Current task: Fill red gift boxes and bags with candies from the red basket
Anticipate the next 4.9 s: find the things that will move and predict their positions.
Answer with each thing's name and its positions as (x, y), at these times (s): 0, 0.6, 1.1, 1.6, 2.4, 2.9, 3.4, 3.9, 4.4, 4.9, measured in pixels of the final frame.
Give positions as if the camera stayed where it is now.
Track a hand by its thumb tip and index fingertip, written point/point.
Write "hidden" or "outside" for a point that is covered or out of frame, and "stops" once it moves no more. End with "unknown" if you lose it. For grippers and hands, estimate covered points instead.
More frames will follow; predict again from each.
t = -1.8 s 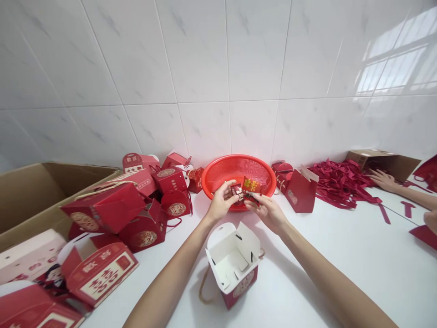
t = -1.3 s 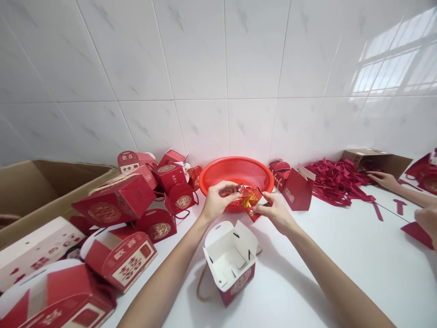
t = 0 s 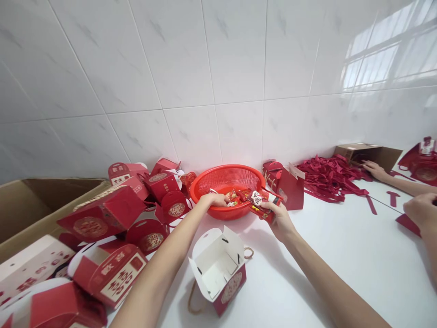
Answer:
left hand: (226, 209)/(231, 208) (227, 209)/(232, 199) (223, 199)/(230, 188) (230, 210)/(233, 204) (225, 180)/(228, 189) (230, 209)/(231, 211) (242, 207)/(245, 197) (244, 204)/(246, 204) (249, 202)/(247, 204) (242, 184)/(235, 185)

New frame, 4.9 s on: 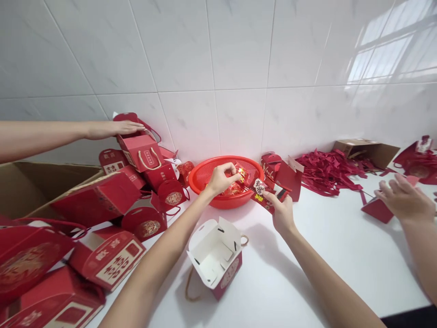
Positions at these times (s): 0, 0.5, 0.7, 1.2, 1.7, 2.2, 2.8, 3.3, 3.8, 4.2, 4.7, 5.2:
red gift box with tan rope handles: (216, 258) (216, 258) (216, 258) (216, 258) (216, 258) (239, 247) (239, 247) (238, 247) (238, 246) (238, 246) (237, 228) (235, 232)
bunch of red candy packets: (268, 195) (264, 195) (259, 198) (255, 199) (256, 201) (250, 211) (242, 230) (241, 247) (239, 243) (242, 242) (238, 229) hidden
red and gold candy packet: (240, 174) (230, 176) (229, 184) (226, 184) hidden hidden hidden hidden hidden hidden hidden hidden
left hand: (240, 175)/(233, 176) (227, 179)/(224, 170) (226, 184)/(223, 176) (220, 182)/(219, 180) (224, 220)/(219, 223) (229, 236)/(238, 225) (227, 243)/(241, 219) (227, 243)/(238, 213) (228, 243)/(238, 214) (230, 243)/(241, 224) (234, 231)/(231, 210) (233, 224)/(227, 197)
right hand: (263, 190)/(263, 184) (260, 192)/(258, 183) (257, 195)/(254, 185) (254, 196)/(251, 187) (251, 198)/(250, 188) (243, 211)/(242, 203) (238, 227)/(235, 215) (245, 234)/(235, 221) (246, 249)/(254, 262) (245, 232)/(240, 237) (249, 219)/(246, 202) (246, 222)/(241, 207)

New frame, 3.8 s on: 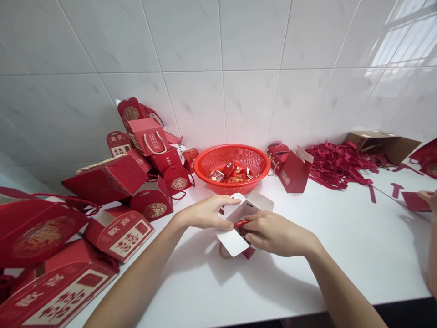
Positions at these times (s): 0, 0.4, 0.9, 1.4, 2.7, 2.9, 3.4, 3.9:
red gift box with tan rope handles: (241, 231) (242, 231) (241, 214) (239, 218) (239, 231) (240, 235) (228, 225) (231, 228)
bunch of red candy packets: (242, 228) (246, 227) (243, 215) hidden hidden hidden hidden hidden
left hand: (232, 227)/(242, 201) (235, 227)/(245, 211) (238, 217)/(236, 197) (237, 210)/(232, 184) (242, 221)/(237, 198) (238, 212)/(242, 205) (225, 210)/(219, 199) (212, 198)/(212, 187)
right hand: (250, 234)/(257, 247) (249, 218)/(245, 223) (254, 206)/(251, 190) (251, 209)/(246, 195) (240, 213)/(244, 201) (240, 209)/(245, 200) (240, 214)/(250, 223) (264, 198)/(255, 191)

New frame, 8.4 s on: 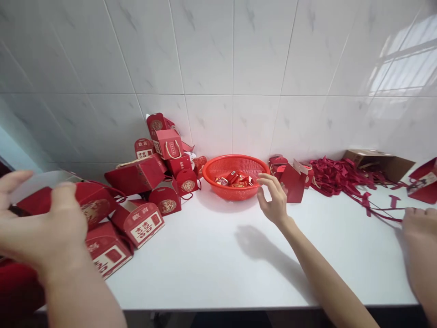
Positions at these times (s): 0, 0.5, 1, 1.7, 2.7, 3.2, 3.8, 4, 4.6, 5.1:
red gift box with red cord handles: (75, 200) hidden hidden (250, 211) (231, 212) (241, 210) stops
small red candy packet: hidden hidden hidden hidden hidden hidden hidden hidden (237, 178) (267, 184)
right hand: (261, 188)/(255, 183) (253, 193)/(246, 188) (250, 192)/(246, 189) (257, 199)/(249, 192) (238, 229)/(236, 203) (263, 193)/(257, 192) (261, 194)/(257, 198) (260, 195)/(257, 199) (260, 194)/(257, 197) (273, 182)/(269, 186)

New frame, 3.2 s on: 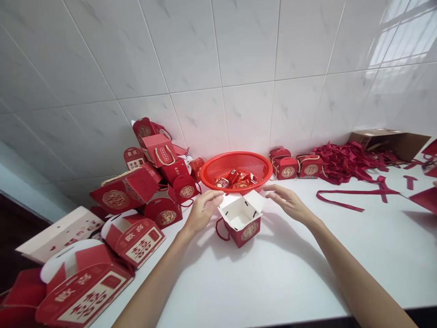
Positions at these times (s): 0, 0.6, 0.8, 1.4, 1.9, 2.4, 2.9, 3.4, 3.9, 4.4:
small red candy packet: hidden hidden hidden (237, 178) (270, 183) (279, 184) (278, 186) (277, 184) (278, 184) (269, 191)
right hand: (267, 194)/(259, 192) (265, 194)/(261, 198) (264, 196)/(260, 199) (264, 195)/(260, 198) (277, 181)/(272, 185) (282, 178)/(281, 186) (281, 179)/(278, 185) (283, 178)/(277, 181) (284, 177)/(277, 182) (275, 185)/(265, 187)

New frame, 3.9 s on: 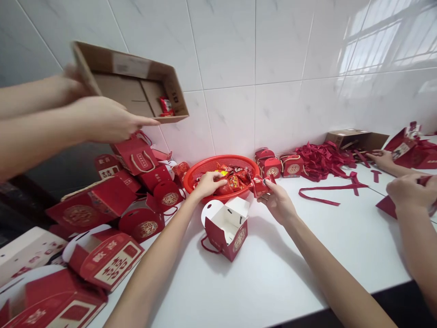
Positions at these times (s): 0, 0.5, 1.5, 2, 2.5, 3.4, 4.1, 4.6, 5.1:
red gift box with red cord handles: (227, 230) (227, 230) (227, 230) (221, 234) (221, 234) (223, 241) (227, 230) (228, 229) (221, 228)
small red candy packet: (260, 187) (251, 194) (235, 200) (223, 229) (223, 229) hidden hidden hidden hidden
orange-red candy packet: (231, 183) (224, 185) (230, 208) (225, 233) (225, 233) hidden hidden hidden hidden
left hand: (227, 182)/(225, 184) (220, 172)/(217, 176) (227, 214)/(232, 210) (211, 202)/(211, 204) (211, 228)/(219, 217) (224, 224)/(224, 223) (226, 223)/(229, 214) (227, 223)/(229, 209) (223, 210)/(225, 194)
right hand: (265, 180)/(260, 184) (257, 188)/(248, 190) (238, 200)/(238, 186) (232, 210)/(229, 202) (237, 210)/(237, 202) (227, 231)/(225, 209) (238, 215)/(243, 215) (239, 207)/(245, 214) (252, 201)/(250, 194)

